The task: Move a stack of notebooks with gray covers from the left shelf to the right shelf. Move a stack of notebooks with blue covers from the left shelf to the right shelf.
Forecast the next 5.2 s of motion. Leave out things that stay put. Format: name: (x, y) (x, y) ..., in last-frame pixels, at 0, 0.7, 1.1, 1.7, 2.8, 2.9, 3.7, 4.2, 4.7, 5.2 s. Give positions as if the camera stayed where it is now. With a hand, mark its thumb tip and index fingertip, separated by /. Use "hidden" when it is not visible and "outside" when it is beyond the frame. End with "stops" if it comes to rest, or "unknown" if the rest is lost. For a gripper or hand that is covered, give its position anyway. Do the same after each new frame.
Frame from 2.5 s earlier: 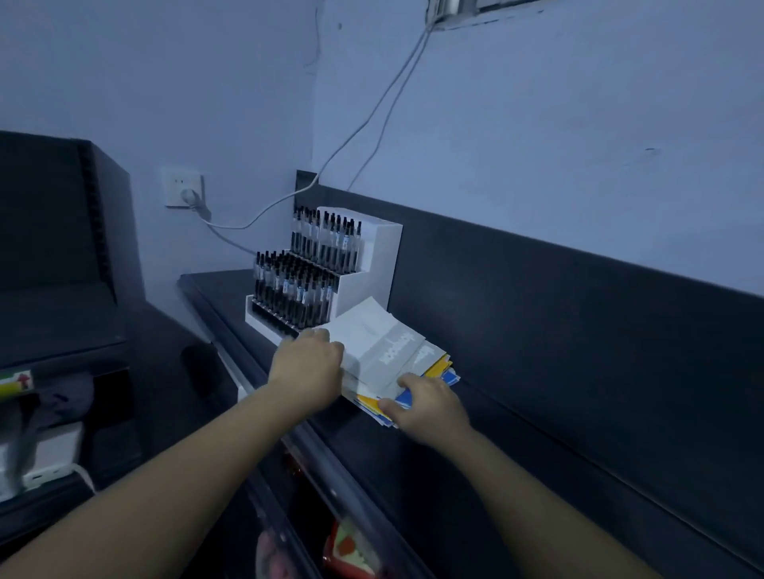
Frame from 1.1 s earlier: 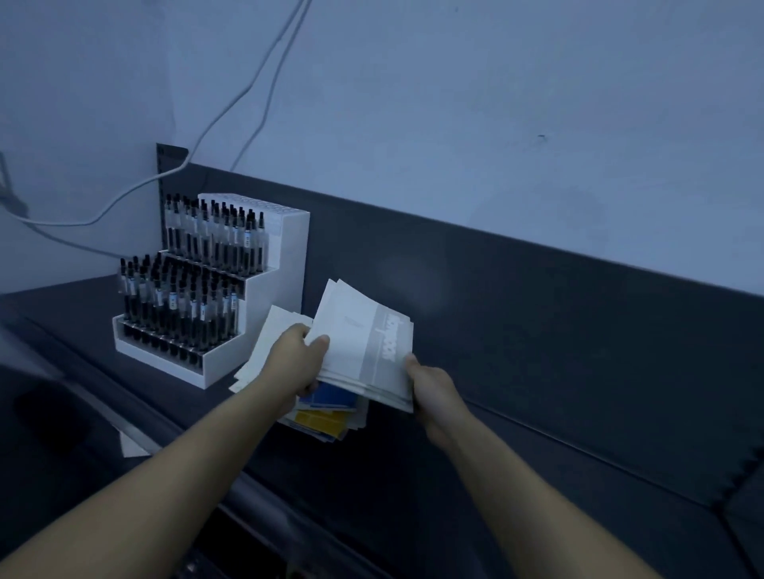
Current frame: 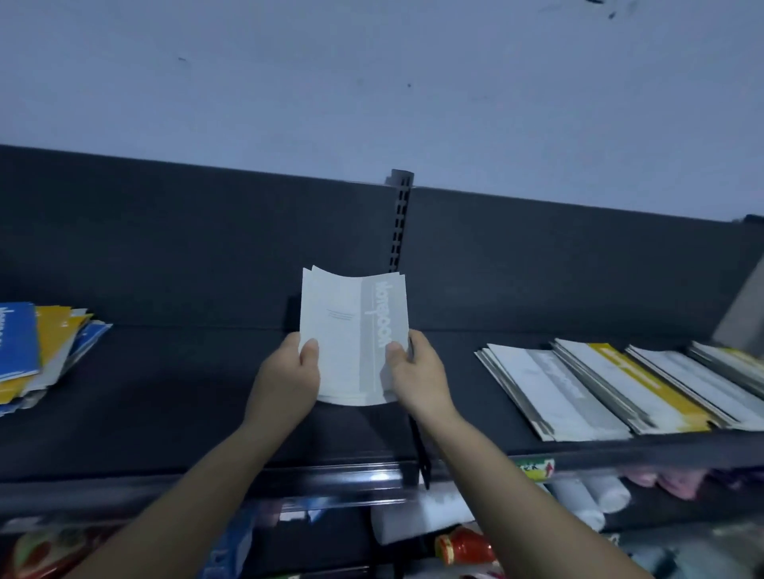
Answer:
gray-covered notebook stack: (353, 338) (559, 354) (623, 354) (590, 365) (560, 389) stops
blue-covered notebook stack: (17, 340) (17, 340) (17, 340) (17, 340) (17, 340) (17, 340) (17, 340) outside outside outside
left hand: (308, 339)/(305, 361) (521, 357)/(512, 375) (584, 357)/(587, 372) (545, 370)/(556, 388) (283, 416)/(252, 401) (217, 430)/(183, 408) outside outside outside outside
right hand: (397, 343)/(389, 344) (599, 357)/(592, 366) (660, 362)/(644, 363) (612, 364)/(622, 374) (361, 392)/(359, 368) (316, 401)/(316, 375) (37, 366)/(60, 355) outside/(12, 342) outside/(0, 343) (18, 301)/(44, 313)

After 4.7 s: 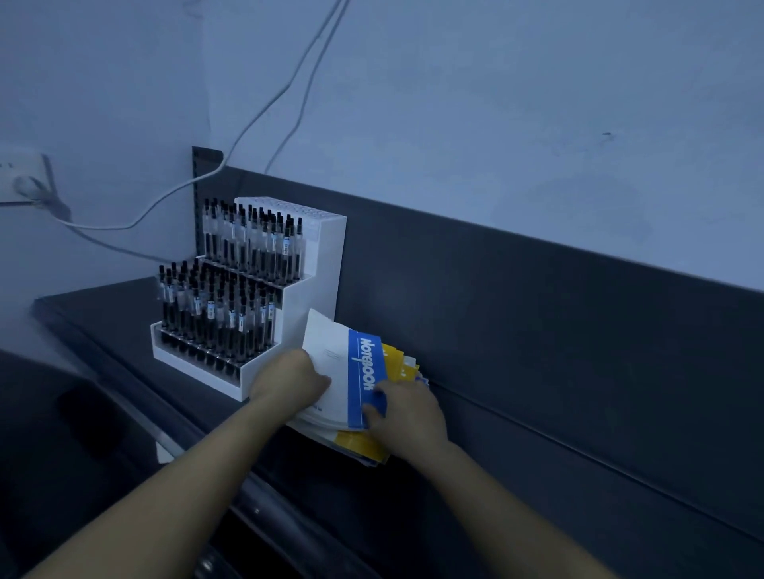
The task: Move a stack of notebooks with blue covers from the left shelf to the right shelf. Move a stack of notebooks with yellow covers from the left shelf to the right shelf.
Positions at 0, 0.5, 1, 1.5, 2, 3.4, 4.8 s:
blue-covered notebook stack: (343, 372) (365, 348) (487, 416) outside outside outside outside
yellow-covered notebook stack: hidden (361, 386) (361, 386) (361, 386) (361, 386) (361, 386) (363, 346)
left hand: (320, 374)/(305, 374) (339, 339)/(336, 341) (451, 382)/(449, 384) (737, 558)/(726, 541) outside (403, 489)/(378, 456) (329, 330)/(324, 329)
right hand: (363, 399)/(374, 385) (405, 358)/(409, 369) (538, 436)/(531, 440) outside outside (498, 530)/(501, 477) (390, 357)/(394, 367)

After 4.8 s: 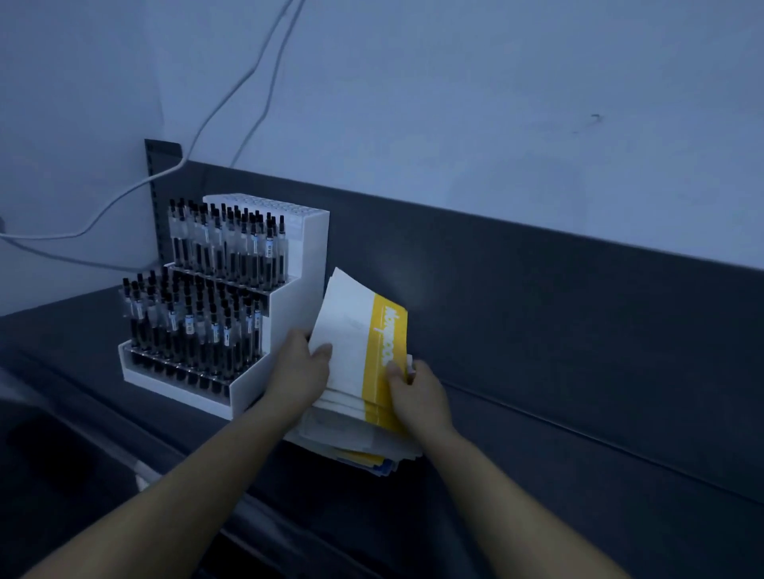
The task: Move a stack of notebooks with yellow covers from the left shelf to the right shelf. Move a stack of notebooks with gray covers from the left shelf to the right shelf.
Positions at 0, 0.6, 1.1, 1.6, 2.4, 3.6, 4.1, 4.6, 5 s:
yellow-covered notebook stack: (361, 349) (529, 412) outside outside hidden hidden hidden hidden hidden
left hand: (324, 335)/(319, 334) (493, 407)/(502, 395) outside outside unknown
right hand: (391, 359)/(395, 367) (611, 452)/(612, 443) outside outside unknown

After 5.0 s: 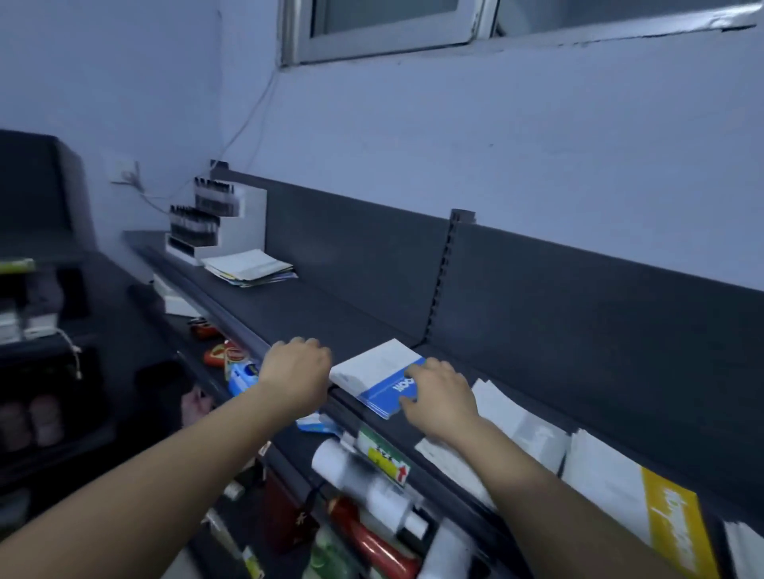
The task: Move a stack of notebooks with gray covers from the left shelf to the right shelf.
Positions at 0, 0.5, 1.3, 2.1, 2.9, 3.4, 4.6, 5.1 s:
gray-covered notebook stack: (248, 264) (248, 264) (248, 264) (245, 253) (245, 244) (281, 252) (408, 334) (530, 392)
left hand: (325, 368)/(321, 356) (218, 331)/(221, 322) (209, 274)/(202, 273) (235, 259)/(228, 255) (233, 245)/(238, 246) (266, 262)/(273, 262) (393, 344)/(387, 364) (498, 397)/(479, 410)
right hand: (402, 392)/(406, 372) (288, 343)/(299, 328) (250, 287)/(260, 279) (246, 273)/(257, 278) (260, 257)/(264, 267) (296, 266)/(301, 260) (443, 366)/(446, 359) (595, 446)/(596, 433)

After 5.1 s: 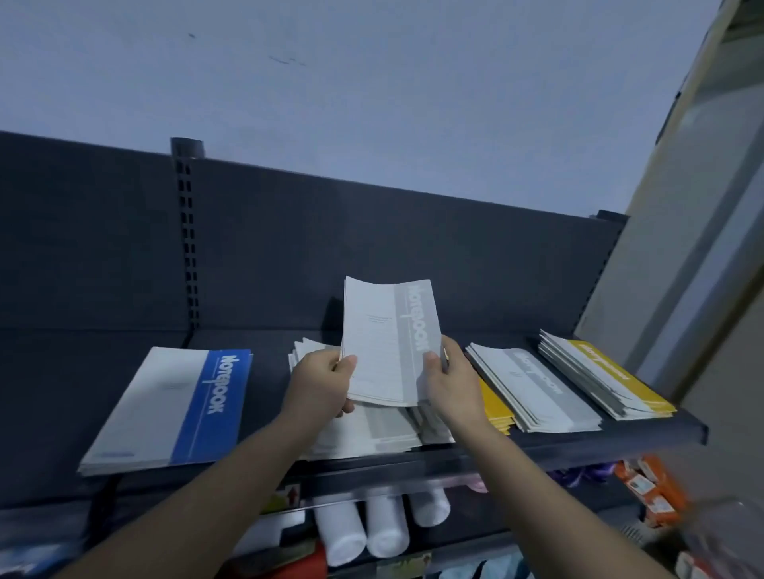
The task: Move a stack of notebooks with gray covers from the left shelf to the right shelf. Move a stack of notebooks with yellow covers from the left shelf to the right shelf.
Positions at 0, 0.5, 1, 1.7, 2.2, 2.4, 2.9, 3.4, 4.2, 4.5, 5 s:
gray-covered notebook stack: (390, 341) (485, 342) (536, 376) (530, 378) stops
left hand: (347, 357)/(341, 380) (450, 351)/(452, 360) (523, 387)/(509, 392) (464, 364)/(450, 367) (197, 413)/(174, 399) (5, 463)/outside outside outside outside outside outside
right hand: (432, 353)/(424, 343) (528, 350)/(515, 349) (571, 369)/(567, 381) (500, 357)/(496, 337) (296, 383)/(289, 351) (162, 418)/(159, 377) outside outside outside outside outside

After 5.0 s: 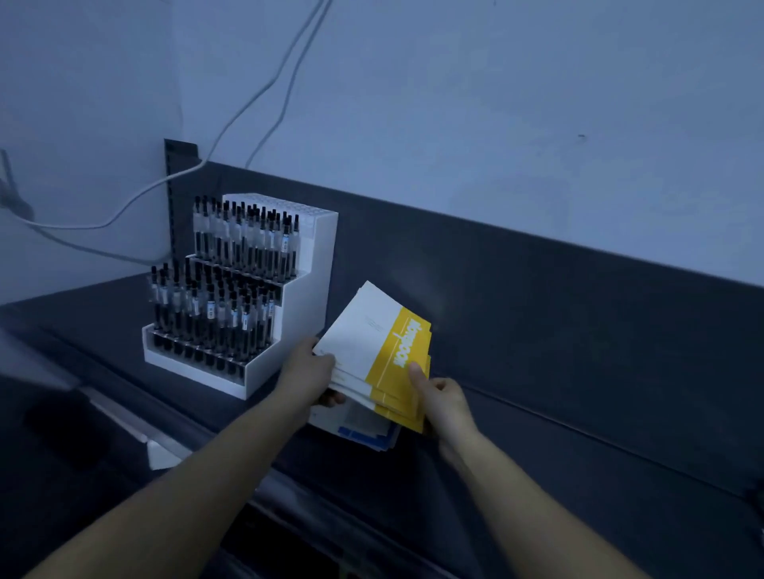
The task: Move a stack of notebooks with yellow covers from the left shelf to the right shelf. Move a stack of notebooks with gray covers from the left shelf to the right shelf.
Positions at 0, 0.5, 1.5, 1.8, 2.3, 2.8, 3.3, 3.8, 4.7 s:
yellow-covered notebook stack: (375, 352) (550, 417) outside outside outside outside outside hidden hidden
left hand: (328, 356)/(334, 350) (484, 395)/(496, 416) outside outside outside outside outside outside (332, 409)/(315, 390)
right hand: (411, 359)/(416, 382) (588, 441)/(590, 421) outside outside outside outside outside outside (383, 424)/(395, 400)

